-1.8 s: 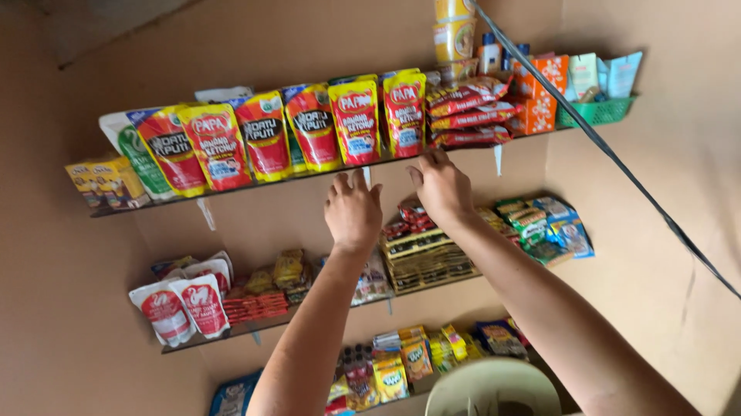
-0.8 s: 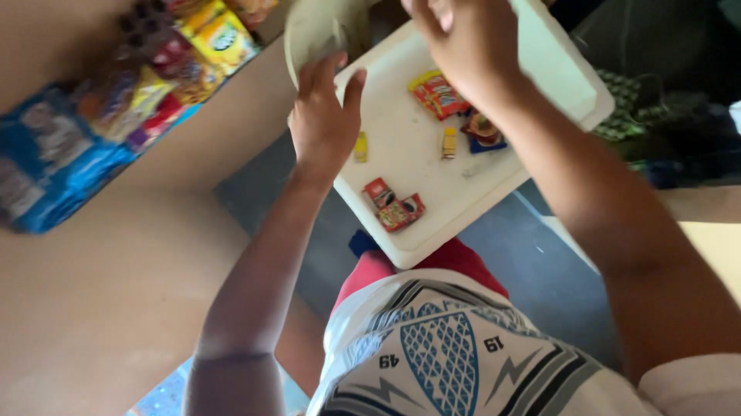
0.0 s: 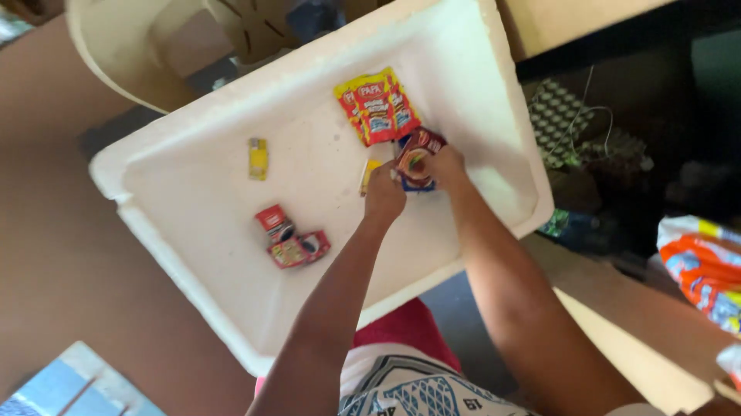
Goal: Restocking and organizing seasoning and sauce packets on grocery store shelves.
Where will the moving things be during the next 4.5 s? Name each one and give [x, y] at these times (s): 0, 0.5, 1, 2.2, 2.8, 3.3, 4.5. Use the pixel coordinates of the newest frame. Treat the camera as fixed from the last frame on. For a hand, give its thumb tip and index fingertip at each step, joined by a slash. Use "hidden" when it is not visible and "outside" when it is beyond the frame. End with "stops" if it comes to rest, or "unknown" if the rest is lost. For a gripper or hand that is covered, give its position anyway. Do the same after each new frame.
dark red instant noodle packet: [418, 159] [423, 170] [397, 164] [141, 346] [115, 373] outside outside
left hand: [397, 177]/[393, 164] [408, 164]/[398, 165] [361, 191]/[353, 163] outside outside outside outside
right hand: [421, 157]/[433, 163] [419, 163]/[428, 163] [399, 152]/[398, 135] outside outside outside outside

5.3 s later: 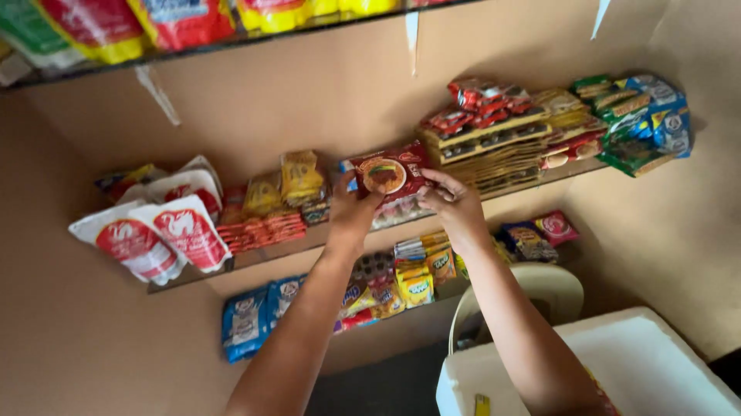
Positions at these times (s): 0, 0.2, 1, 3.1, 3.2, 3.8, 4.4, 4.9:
dark red instant noodle packet: [390, 172] [389, 164] [414, 185] outside hidden hidden hidden hidden
left hand: [382, 183]/[360, 164] [378, 179]/[359, 161] [395, 200]/[393, 173] outside outside [653, 150]/[658, 112] [594, 354]/[585, 331] [577, 385]/[564, 374]
right hand: [423, 190]/[424, 168] [422, 183]/[421, 164] [452, 209]/[449, 185] unknown

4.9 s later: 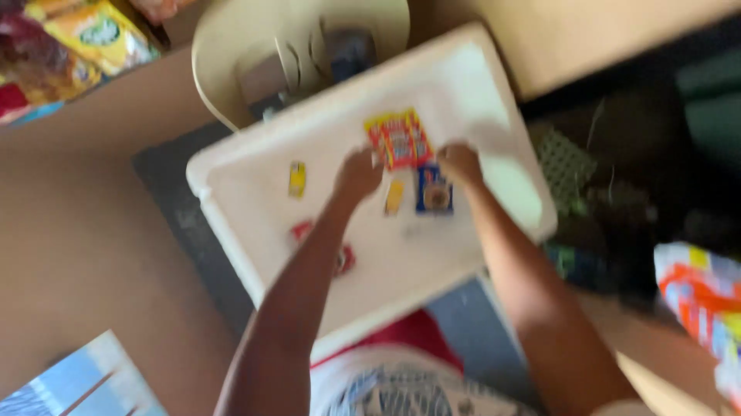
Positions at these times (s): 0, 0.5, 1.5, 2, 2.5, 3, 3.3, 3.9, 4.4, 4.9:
red and yellow Papa banana ketchup pouch: [399, 140] [411, 101] [404, 105] [406, 108] [387, 151] [317, 235] [296, 298] [276, 335] [135, 342] outside
red and yellow Papa banana ketchup pouch: hidden [388, 109] [383, 110] [375, 118] [397, 144] stops
left hand: [381, 160]/[373, 150] [410, 115]/[385, 119] [410, 116]/[399, 112] [388, 113]/[365, 113] [375, 135]/[367, 128] [288, 221]/[289, 209] [263, 284]/[262, 269] [252, 350]/[232, 319] [151, 367]/[143, 335] outside
right hand: [438, 156]/[442, 159] [423, 99]/[429, 94] [417, 92]/[417, 104] [411, 100]/[412, 108] [392, 138]/[386, 133] [342, 184]/[332, 179] [290, 259]/[287, 241] [302, 261]/[288, 252] [190, 297]/[176, 275] [55, 281]/[48, 258]

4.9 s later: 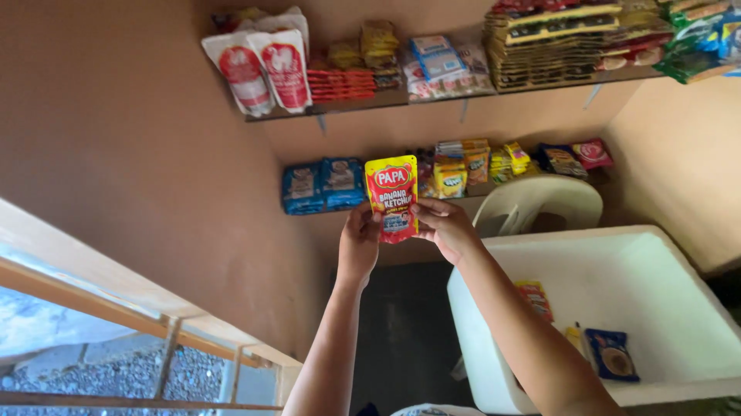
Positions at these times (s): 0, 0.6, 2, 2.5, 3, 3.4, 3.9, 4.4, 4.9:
red and yellow Papa banana ketchup pouch: [393, 199] [343, 150] [333, 20] [326, 19] [334, 26] [329, 29] stops
left hand: [380, 213]/[380, 203] [324, 163]/[321, 158] [331, 47]/[331, 21] [314, 37]/[309, 18] [323, 44]/[317, 21] [330, 60]/[316, 32] [344, 58]/[323, 41] [390, 159]/[382, 147] [513, 202]/[515, 201]
right hand: [417, 207]/[412, 202] [366, 159]/[366, 157] [349, 12]/[350, 17] [342, 29]/[342, 34] [347, 34]/[354, 33] [347, 32]/[354, 31] [364, 46]/[368, 47] [413, 135]/[410, 135] [551, 183]/[540, 188]

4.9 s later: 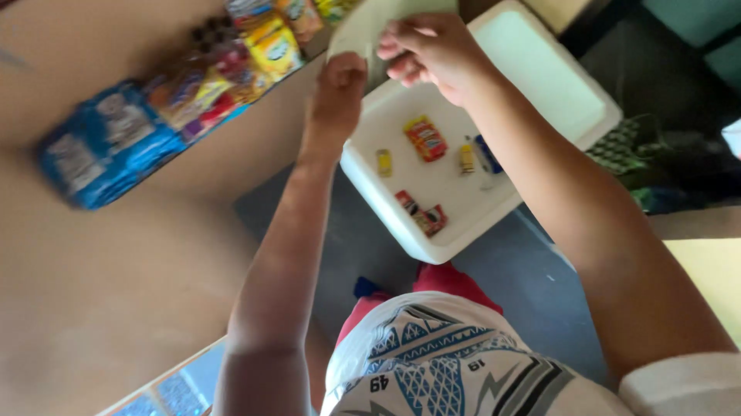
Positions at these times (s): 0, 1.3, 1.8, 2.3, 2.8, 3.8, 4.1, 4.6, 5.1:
red and yellow Papa banana ketchup pouch: [425, 138] [434, 126] [444, 105] [414, 63] [386, 96] [223, 103] [84, 29] outside outside
left hand: [362, 72]/[364, 68] [430, 133]/[427, 143] [426, 99]/[426, 99] [407, 34]/[393, 50] [353, 49]/[357, 69] [178, 126]/[171, 119] [23, 65]/[19, 64] outside outside
right hand: [394, 28]/[385, 40] [442, 126]/[440, 126] [455, 107]/[447, 108] [420, 37]/[409, 33] [403, 41]/[379, 43] [261, 98]/[248, 87] [143, 15]/[142, 8] outside outside

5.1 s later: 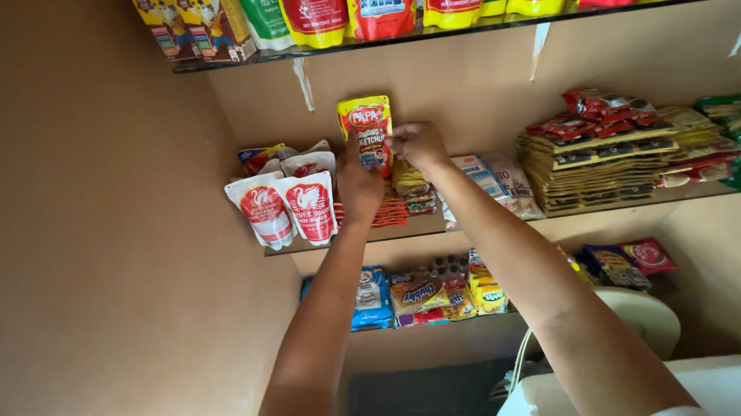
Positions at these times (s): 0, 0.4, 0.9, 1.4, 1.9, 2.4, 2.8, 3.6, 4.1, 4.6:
red and yellow Papa banana ketchup pouch: [368, 136] [361, 141] [364, 142] [366, 144] [366, 146] [364, 145] [354, 141] stops
left hand: [374, 167]/[351, 127] [374, 172]/[336, 142] [375, 184]/[335, 146] [380, 185]/[338, 146] [378, 186]/[348, 154] [389, 189]/[373, 162] [394, 185]/[384, 161] [405, 185]/[391, 171] [403, 187]/[391, 173] [414, 193]/[393, 170]
right hand: [385, 140]/[388, 138] [378, 165]/[379, 144] [388, 146]/[387, 136] [423, 175]/[414, 164] [424, 175]/[429, 170] [398, 155]/[397, 147] [424, 147]/[426, 150] [417, 162]/[430, 164] [417, 157]/[427, 160] [428, 157]/[428, 156]

